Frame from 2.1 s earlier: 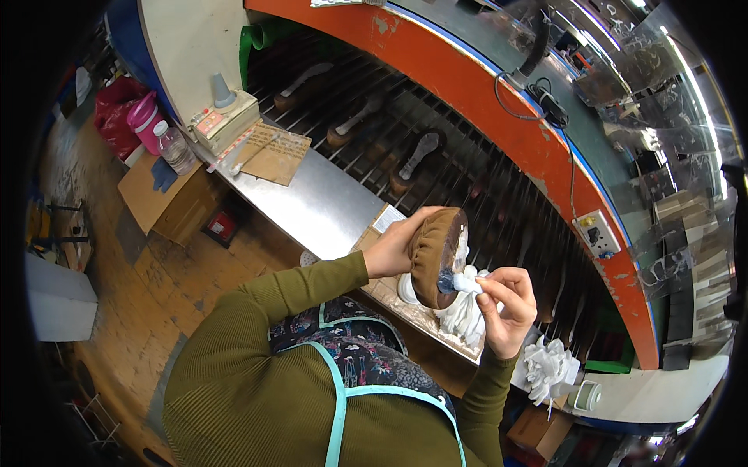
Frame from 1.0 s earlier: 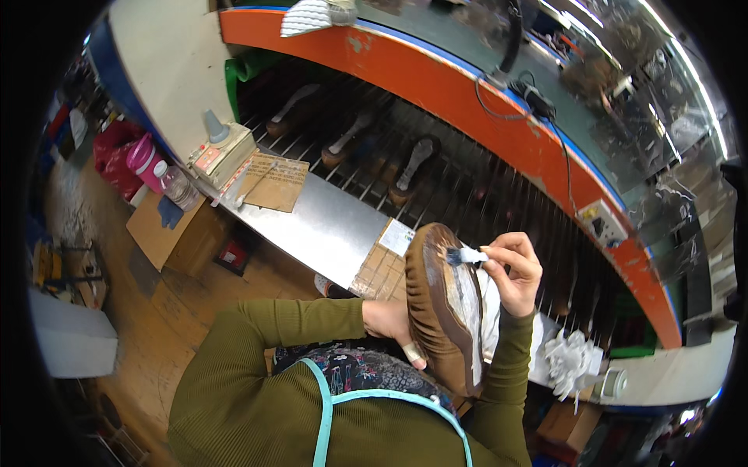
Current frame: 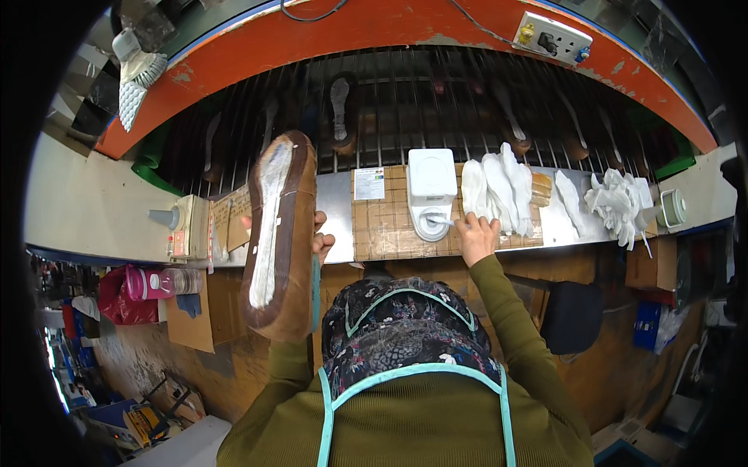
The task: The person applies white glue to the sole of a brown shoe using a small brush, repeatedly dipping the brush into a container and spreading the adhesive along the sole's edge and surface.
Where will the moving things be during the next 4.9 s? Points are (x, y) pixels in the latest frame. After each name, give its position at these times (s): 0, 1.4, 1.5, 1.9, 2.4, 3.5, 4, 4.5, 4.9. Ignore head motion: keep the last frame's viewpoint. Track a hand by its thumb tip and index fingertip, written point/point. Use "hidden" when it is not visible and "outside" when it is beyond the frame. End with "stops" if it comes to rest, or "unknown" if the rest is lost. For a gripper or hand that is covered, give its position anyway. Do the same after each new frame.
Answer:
brown suede shoe on a teal last: (280, 237) (389, 196) (386, 195) (386, 195) (380, 197) (379, 194) (368, 208) (372, 204) (366, 193)
small white glue brush with blue bristles: (451, 222) (422, 112) (421, 98) (429, 100) (433, 128) (436, 170) (434, 231) (428, 194) (433, 215)
left hand: (246, 222)/(304, 199) (387, 223)/(378, 163) (387, 225)/(377, 163) (380, 221)/(375, 161) (367, 197)/(379, 154) (349, 179)/(371, 157) (350, 205)/(349, 177) (362, 207)/(358, 171) (353, 195)/(351, 160)
right hand: (461, 227)/(459, 225) (442, 133)/(443, 117) (441, 119)/(442, 105) (440, 114)/(441, 98) (448, 138)/(446, 124) (451, 181)/(449, 172) (447, 242)/(446, 233) (446, 208)/(449, 193) (449, 222)/(447, 211)

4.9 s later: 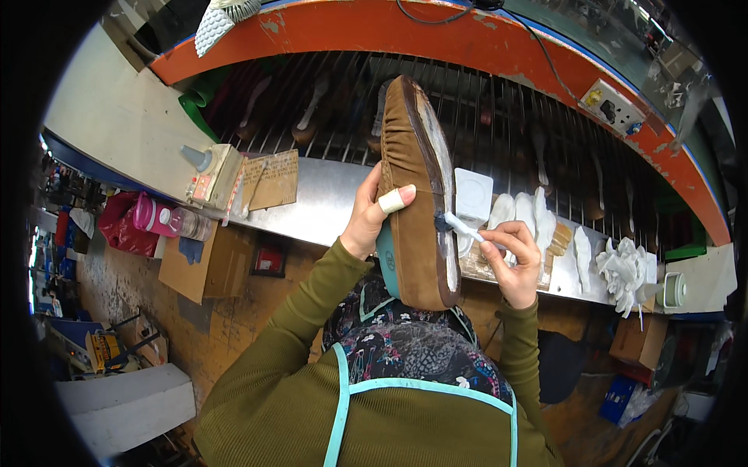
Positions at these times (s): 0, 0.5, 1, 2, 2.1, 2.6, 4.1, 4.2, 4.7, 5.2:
brown suede shoe on a teal last: (418, 194) (419, 190) (432, 199) (447, 287) (446, 289) (459, 308) (368, 221) (378, 221) (389, 224) (380, 216)
small white glue brush with blue bristles: (470, 232) (476, 266) (489, 266) (463, 274) (462, 273) (440, 265) (464, 227) (458, 197) (418, 203) (442, 165)
left hand: (410, 192)/(411, 160) (410, 170)/(413, 151) (421, 157)/(438, 162) (470, 303)/(482, 293) (466, 303)/(481, 296) (457, 264)/(477, 295) (332, 190)/(370, 190) (344, 187)/(382, 193) (357, 191)/(392, 193) (352, 183)/(394, 181)
right hand: (482, 243)/(484, 233) (485, 273)/(487, 263) (500, 274)/(502, 262) (477, 267)/(469, 254) (475, 267)/(467, 253) (463, 262)/(452, 248) (473, 235)/(471, 237) (468, 212)/(468, 207) (450, 208)/(446, 196) (463, 186)/(464, 175)

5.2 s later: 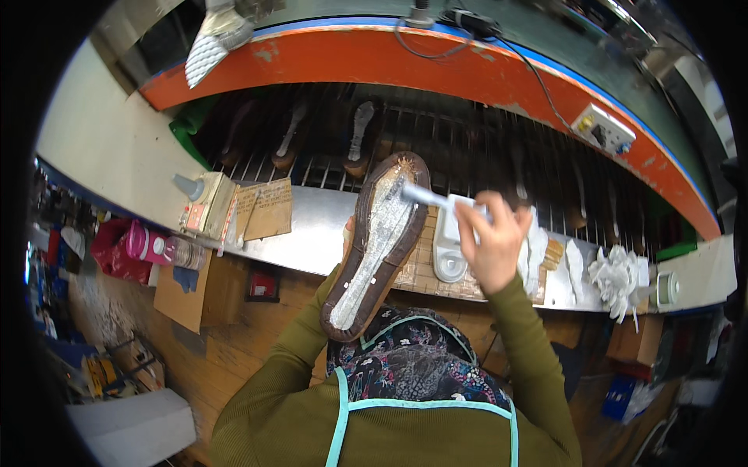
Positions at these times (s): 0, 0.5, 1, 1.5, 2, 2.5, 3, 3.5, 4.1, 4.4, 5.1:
brown suede shoe on a teal last: (376, 245) (381, 243) (361, 247) (358, 240) (349, 241) (356, 241) (360, 247) (364, 192) (432, 129) (440, 138) (427, 140)
small white glue brush with blue bristles: (439, 201) (396, 314) (460, 275) hidden hidden hidden hidden (447, 282) stops
left hand: (347, 214)/(387, 209) (369, 237)/(389, 230) (361, 241)/(388, 226) (359, 241)/(378, 267) (356, 258)/(369, 283) (361, 249)/(371, 279) (366, 257)/(381, 274) (337, 192)/(365, 185) (334, 245)/(330, 237) (325, 258)/(320, 253) (349, 267)/(341, 252)
right hand: (459, 218)/(460, 207) (426, 310)/(422, 299) (473, 284)/(473, 280) (406, 232)/(408, 226) (407, 205)/(408, 212) (404, 219)/(411, 213) (471, 197)/(462, 210) (391, 267)/(400, 232) (471, 140)/(467, 139) (448, 166)/(453, 162) (504, 177)/(514, 152)

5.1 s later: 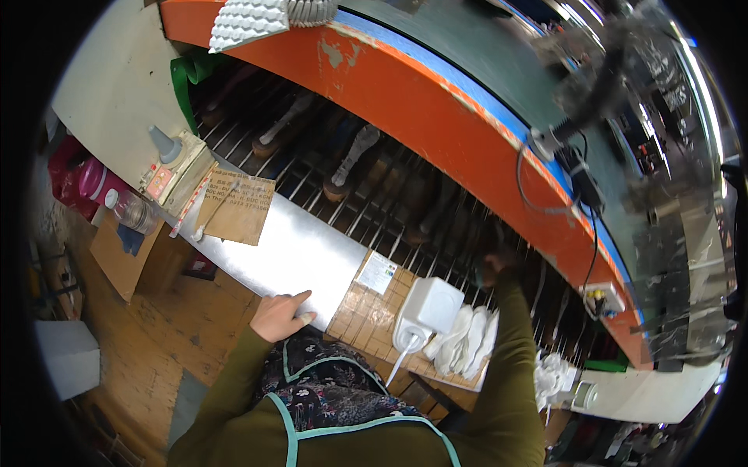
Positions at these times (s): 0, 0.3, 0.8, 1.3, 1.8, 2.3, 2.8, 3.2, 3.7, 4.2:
small white glue brush with blue bristles: (400, 362) (400, 362) (400, 362) (416, 341) (423, 337) (416, 345) (487, 384) (479, 389) (530, 360) (496, 371)
brown suede shoe on a teal last: (491, 259) (494, 279) (362, 364) (345, 344) (317, 357) (330, 381) (419, 380) (436, 397) (435, 406) (427, 407)
left hand: (313, 315)/(307, 292) (371, 323)/(374, 298) (321, 375)/(355, 347) (213, 382)/(271, 286) (260, 405)/(242, 275) (307, 375)/(287, 293) (406, 353)/(404, 346) (426, 385)/(432, 395) (423, 394)/(428, 405) (415, 390)/(420, 403)
right hand: (483, 260)/(502, 239) (508, 283)/(509, 279) (436, 373)/(433, 362) (412, 353)/(418, 345) (427, 346)/(427, 341) (422, 349)/(417, 352) (482, 389)/(494, 385) (473, 392)/(484, 386) (522, 359)/(537, 352) (496, 368)/(506, 363)

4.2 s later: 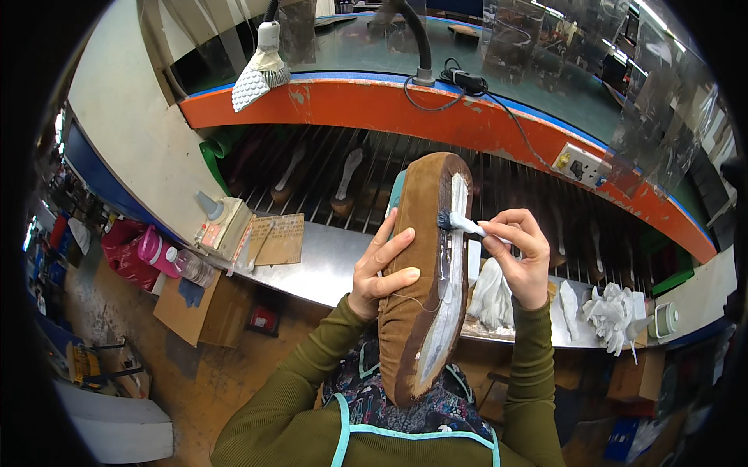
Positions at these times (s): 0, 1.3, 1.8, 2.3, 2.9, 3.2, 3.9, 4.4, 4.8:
small white glue brush with blue bristles: (472, 228) (458, 321) (458, 274) (457, 301) (461, 336) (462, 316) (472, 319) (484, 311) (475, 284)
brown suede shoe on a teal last: (425, 278) (417, 263) (410, 261) (415, 260) (420, 272) (419, 272) (424, 266) (436, 265) (446, 276)
left hand: (422, 283)/(415, 273) (420, 271)/(416, 266) (414, 270)/(409, 261) (414, 264)/(416, 248) (422, 272)/(418, 243) (422, 274)/(422, 248) (421, 263)/(420, 232) (432, 263)/(425, 220) (442, 300)/(438, 238)
right hand: (484, 239)/(483, 223) (467, 333)/(468, 317) (469, 291)/(471, 276) (467, 309)/(465, 297) (467, 347)/(467, 332) (472, 331)/(473, 316) (479, 328)/(478, 315) (492, 319)/(490, 306) (477, 291)/(475, 278)

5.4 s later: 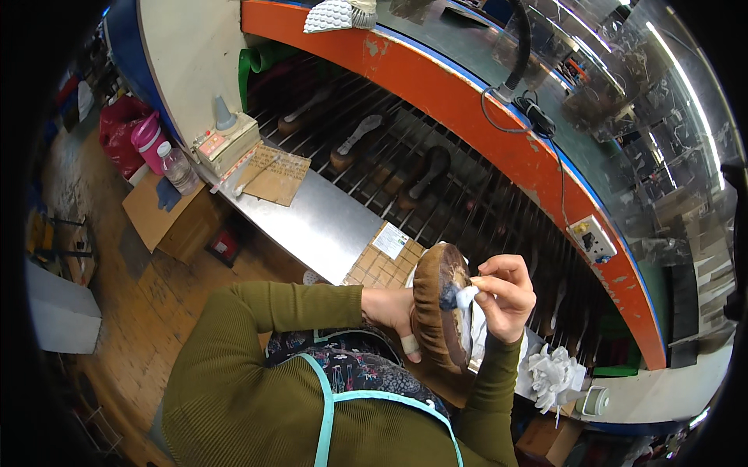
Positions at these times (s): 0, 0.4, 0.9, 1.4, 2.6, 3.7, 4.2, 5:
small white glue brush with blue bristles: (467, 294) (456, 294) (435, 335) (429, 306) (471, 275) (490, 245) (477, 254) (466, 263)
brown suede shoe on a teal last: (442, 306) (422, 320) (370, 257) (325, 230) (439, 270) (432, 276) (432, 268) (424, 275)
left hand: (414, 359)/(449, 333) (402, 338)/(429, 317) (317, 243)/(366, 220) (332, 213)/(362, 220) (428, 287)/(433, 242) (424, 297)/(431, 244) (432, 262)/(438, 235) (417, 241)/(434, 247)
right hand: (467, 293)/(471, 280) (464, 296)/(468, 284) (438, 340)/(439, 339) (430, 316)/(431, 310) (472, 288)/(480, 278) (491, 257)/(499, 248) (485, 265)/(490, 256) (469, 278)/(473, 269)

